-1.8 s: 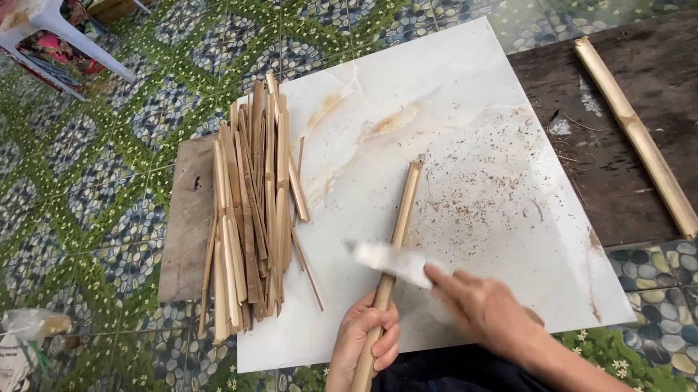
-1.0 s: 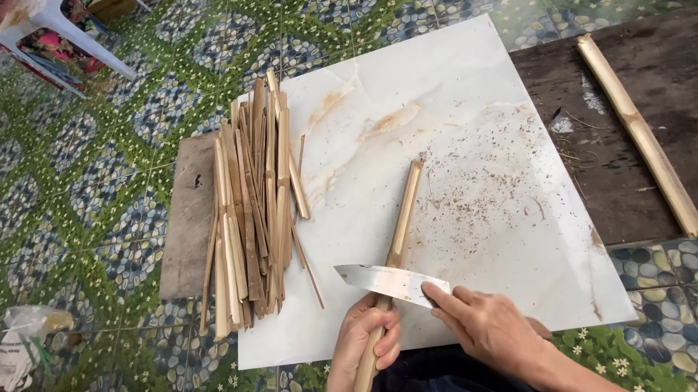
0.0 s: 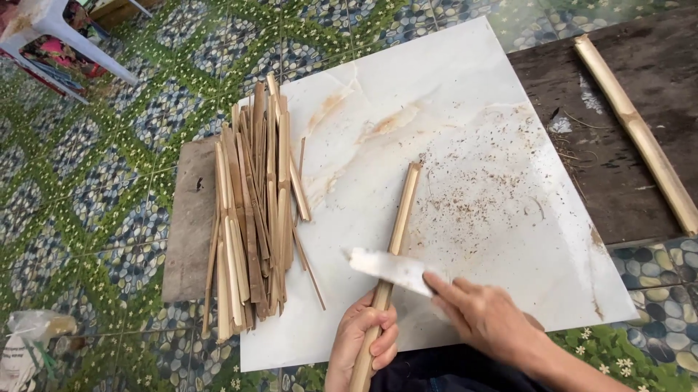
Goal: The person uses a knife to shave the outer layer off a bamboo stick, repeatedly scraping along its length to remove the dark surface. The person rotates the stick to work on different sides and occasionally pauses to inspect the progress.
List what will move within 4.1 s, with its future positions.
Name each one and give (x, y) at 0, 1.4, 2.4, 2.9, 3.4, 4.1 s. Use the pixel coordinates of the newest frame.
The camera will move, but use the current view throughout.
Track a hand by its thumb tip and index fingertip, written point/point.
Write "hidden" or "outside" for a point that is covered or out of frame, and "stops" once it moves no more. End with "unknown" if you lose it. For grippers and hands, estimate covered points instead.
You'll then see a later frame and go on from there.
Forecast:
large knife with wooden handle: (414, 275) (413, 271) (415, 248) (404, 283) (416, 246) (403, 275)
left hand: (390, 316)/(392, 302) (387, 315)/(384, 310) (386, 315)/(383, 310) (386, 315)/(379, 318) (389, 321)/(394, 307) (389, 316)/(397, 301)
right hand: (438, 300)/(429, 273) (436, 293)/(428, 266) (435, 275)/(428, 250) (429, 303)/(420, 273) (435, 280)/(427, 254) (426, 302)/(416, 274)

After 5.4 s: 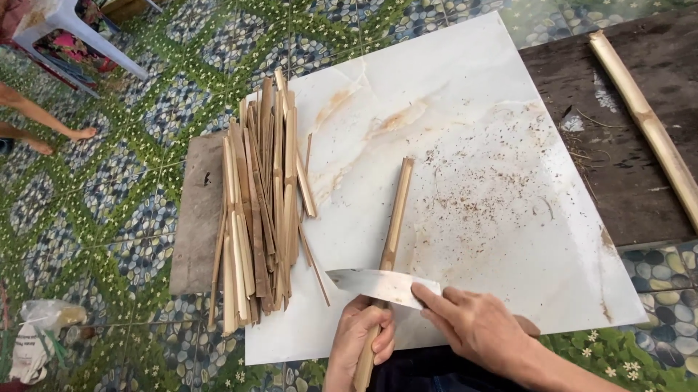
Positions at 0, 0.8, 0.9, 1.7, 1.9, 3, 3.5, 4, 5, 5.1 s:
large knife with wooden handle: (402, 290) (409, 252) (419, 221) (413, 259) (409, 274) (424, 235) (409, 279) (412, 274) (409, 294) (413, 282)
left hand: (393, 315)/(392, 305) (388, 314)/(381, 312) (388, 314)/(381, 314) (386, 315)/(387, 304) (383, 309)/(378, 320) (390, 315)/(386, 316) (390, 310)/(393, 295) (393, 310)/(391, 314) (387, 311)/(384, 327) (388, 312)/(384, 327)
right hand: (430, 305)/(419, 277) (435, 270)/(424, 249) (440, 251)/(429, 232) (436, 288)/(429, 261) (430, 302)/(421, 275) (441, 274)/(431, 249) (434, 298)/(423, 272) (437, 297)/(425, 269) (435, 309)/(425, 279) (436, 307)/(426, 277)

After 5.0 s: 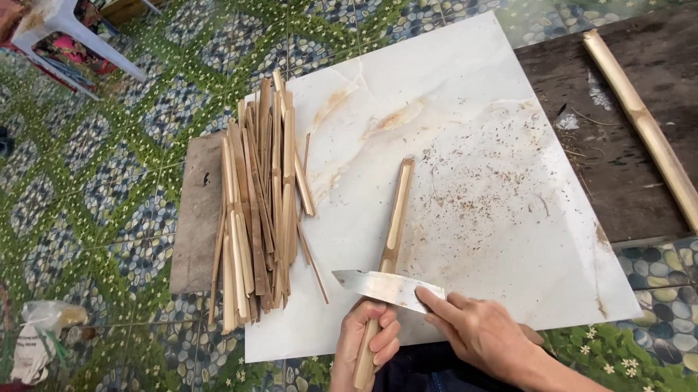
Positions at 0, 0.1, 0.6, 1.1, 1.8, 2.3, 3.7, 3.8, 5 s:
large knife with wooden handle: (407, 292) (411, 279) (419, 249) (408, 278) (414, 250) (422, 228) (399, 274) (401, 268) (505, 134)
split bamboo stick: (386, 272) (386, 275) (387, 275) (386, 273) (386, 278) (385, 280) (384, 270) (384, 269) (419, 282)
left hand: (385, 308)/(382, 324) (386, 309)/(382, 324) (388, 309)/(387, 305) (392, 312)/(398, 282) (392, 315)/(394, 305) (386, 318)/(391, 304) (388, 320)/(394, 288) (389, 321)/(397, 293) (416, 295)/(426, 292)
right hand: (433, 306)/(423, 276) (434, 304)/(423, 274) (437, 282)/(430, 256) (434, 298)/(422, 269) (442, 264)/(432, 244) (438, 247)/(436, 236) (427, 290)/(418, 260) (428, 288)/(416, 260) (451, 201)/(452, 175)

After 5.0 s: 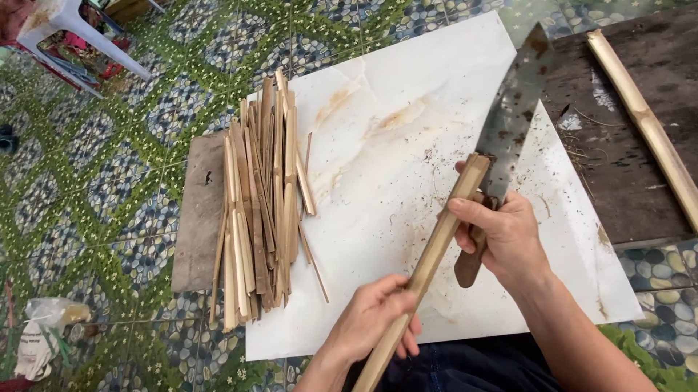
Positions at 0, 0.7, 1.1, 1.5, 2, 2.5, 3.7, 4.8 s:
large knife with wooden handle: (505, 136) (511, 94) (516, 58) (477, 69) (461, 75) (456, 109) (460, 131) (449, 135)
split bamboo stick: (419, 283) (424, 245) (429, 204) (422, 175) (423, 189) (429, 204) (423, 229) (420, 242)
left hand: (415, 296)/(426, 293) (427, 258)/(436, 258) (430, 207)/(444, 215) (439, 193)/(429, 194) (424, 187)/(437, 185) (430, 200)/(441, 196) (427, 223)/(436, 231) (426, 252)/(436, 241)
right hand: (450, 202)/(452, 176) (451, 155)/(468, 154) (462, 109)/(478, 113) (431, 120)/(452, 121) (423, 125)/(432, 112) (422, 155)/(435, 149) (419, 181)/(433, 159) (415, 190)/(425, 167)

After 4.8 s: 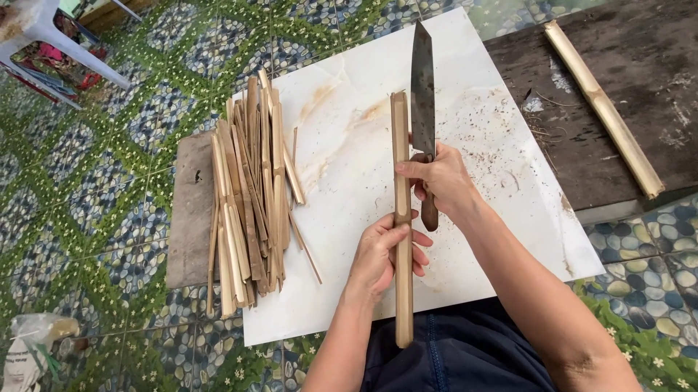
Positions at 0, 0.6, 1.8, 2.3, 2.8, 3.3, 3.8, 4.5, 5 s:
large knife with wooden handle: (423, 118) (441, 117) (411, 252) (415, 219) (421, 231) (433, 205) (450, 164) (436, 181) (438, 166)
split bamboo stick: (402, 218) (411, 218) (396, 223) (394, 225) (396, 225) (397, 225) (395, 226) (382, 244) (381, 247)
left hand: (409, 225)/(417, 216) (413, 256)/(421, 238) (391, 259)/(395, 259) (394, 261)/(398, 254) (394, 263)/(400, 252) (394, 264)/(394, 258) (390, 264)/(396, 251) (374, 282)/(385, 256) (373, 289)/(387, 267)
right hand: (396, 171)/(404, 150) (421, 158)/(429, 144) (433, 267)/(424, 244) (434, 246)/(427, 226) (439, 248)/(434, 226) (447, 220)/(443, 208) (460, 181)/(458, 185) (447, 188)/(447, 188) (448, 180)/(450, 177)

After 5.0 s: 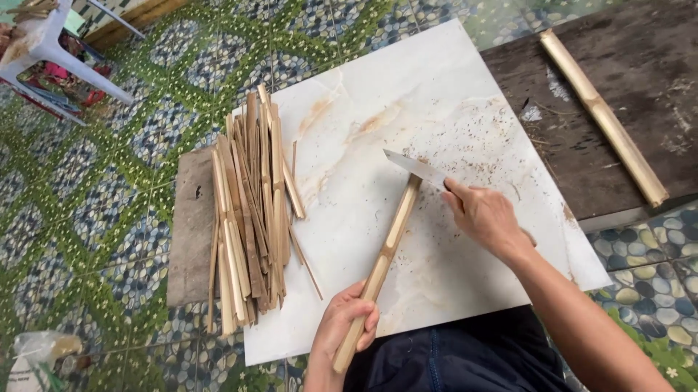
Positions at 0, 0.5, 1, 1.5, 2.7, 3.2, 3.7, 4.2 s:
large knife with wooden handle: (437, 179) (477, 154) (436, 191) (416, 266) (400, 278) (400, 280) (401, 260) (400, 233)
split bamboo stick: (382, 262) (383, 297) (376, 308) (367, 319) (369, 318) (369, 316) (375, 306) (383, 280)
left hand: (375, 306)/(388, 282) (359, 351)/(376, 314) (374, 322)/(387, 298) (371, 319)/(386, 313) (374, 325)/(377, 296) (378, 321)/(375, 292) (378, 310)/(382, 284) (385, 289)/(386, 262)
right hand: (449, 192)/(450, 189) (455, 188)/(451, 187) (416, 249)/(406, 230) (433, 292)/(429, 235) (412, 300)/(413, 237) (409, 303)/(414, 231) (416, 285)/(415, 232) (409, 260)/(416, 209)

